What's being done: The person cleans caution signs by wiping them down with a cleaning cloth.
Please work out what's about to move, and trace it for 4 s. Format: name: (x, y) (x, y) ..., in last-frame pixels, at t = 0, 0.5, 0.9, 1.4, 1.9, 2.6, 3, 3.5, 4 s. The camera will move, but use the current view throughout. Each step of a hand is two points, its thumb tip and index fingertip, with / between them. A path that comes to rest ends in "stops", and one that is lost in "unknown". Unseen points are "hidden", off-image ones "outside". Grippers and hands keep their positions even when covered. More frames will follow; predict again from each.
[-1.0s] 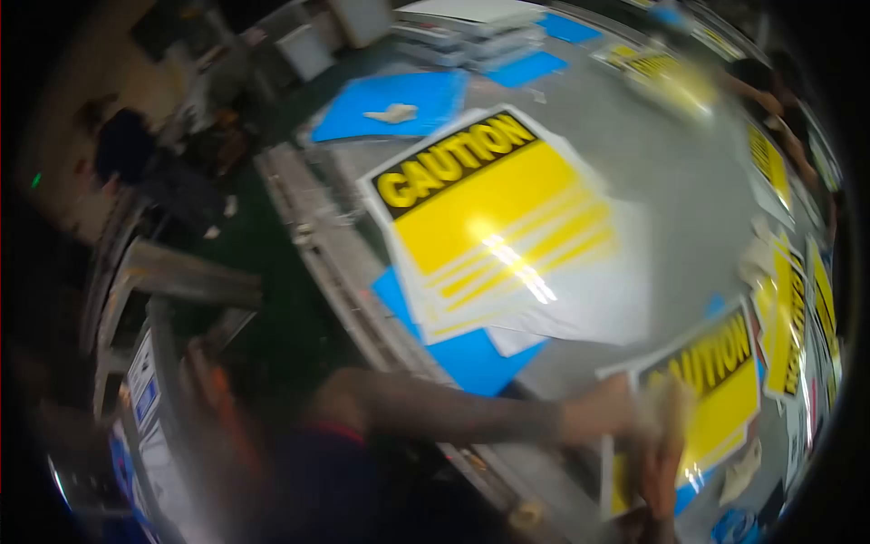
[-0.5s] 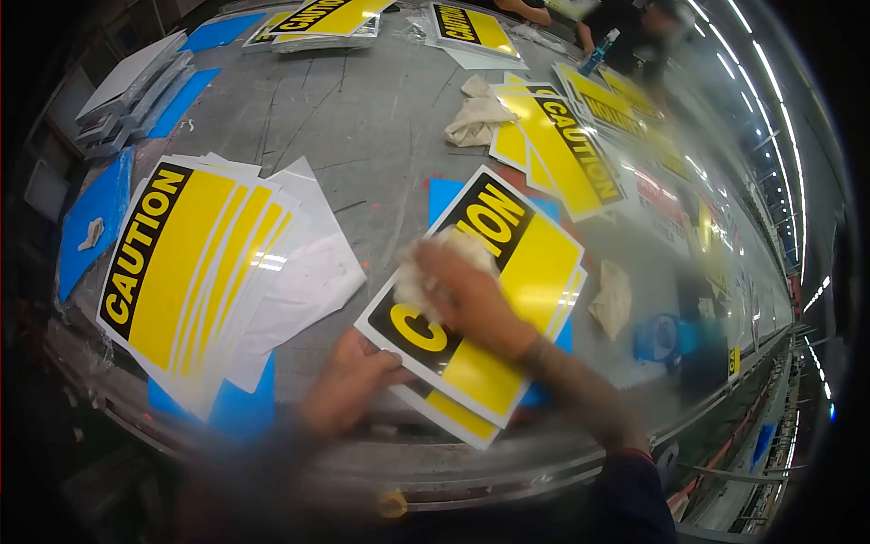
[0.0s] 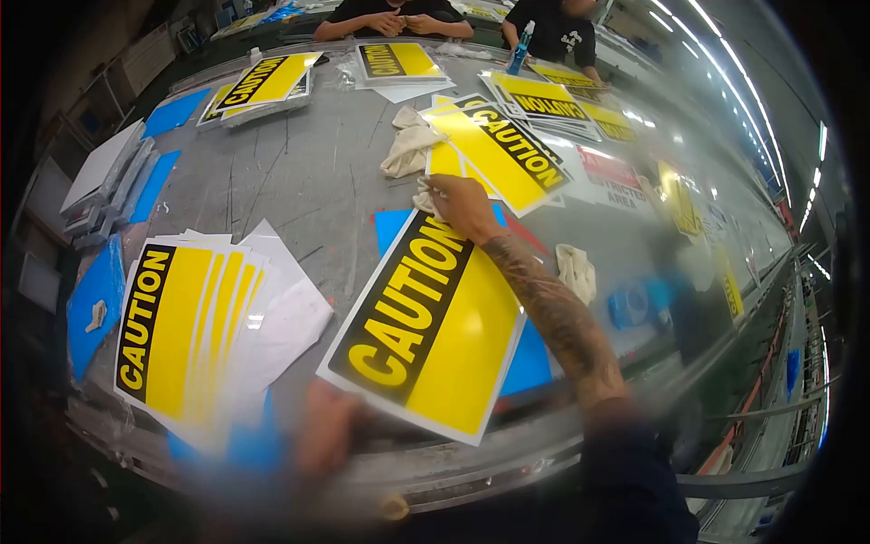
white cleaning cloth: (435, 199) (419, 231) (423, 308) (467, 292) (391, 361) (364, 348) (418, 249) (353, 341) (415, 217)
yellow and black caution sign: (428, 324) (433, 326) (438, 329) (434, 330) (435, 332) (437, 328) (436, 329) (444, 328) (442, 349)
right hand: (433, 195)/(429, 182) (408, 236)/(400, 226) (412, 328)/(392, 317) (456, 307)/(445, 291) (376, 399)/(353, 378) (347, 382)/(331, 359) (397, 263)/(396, 246) (343, 368)/(325, 350) (414, 223)/(413, 212)

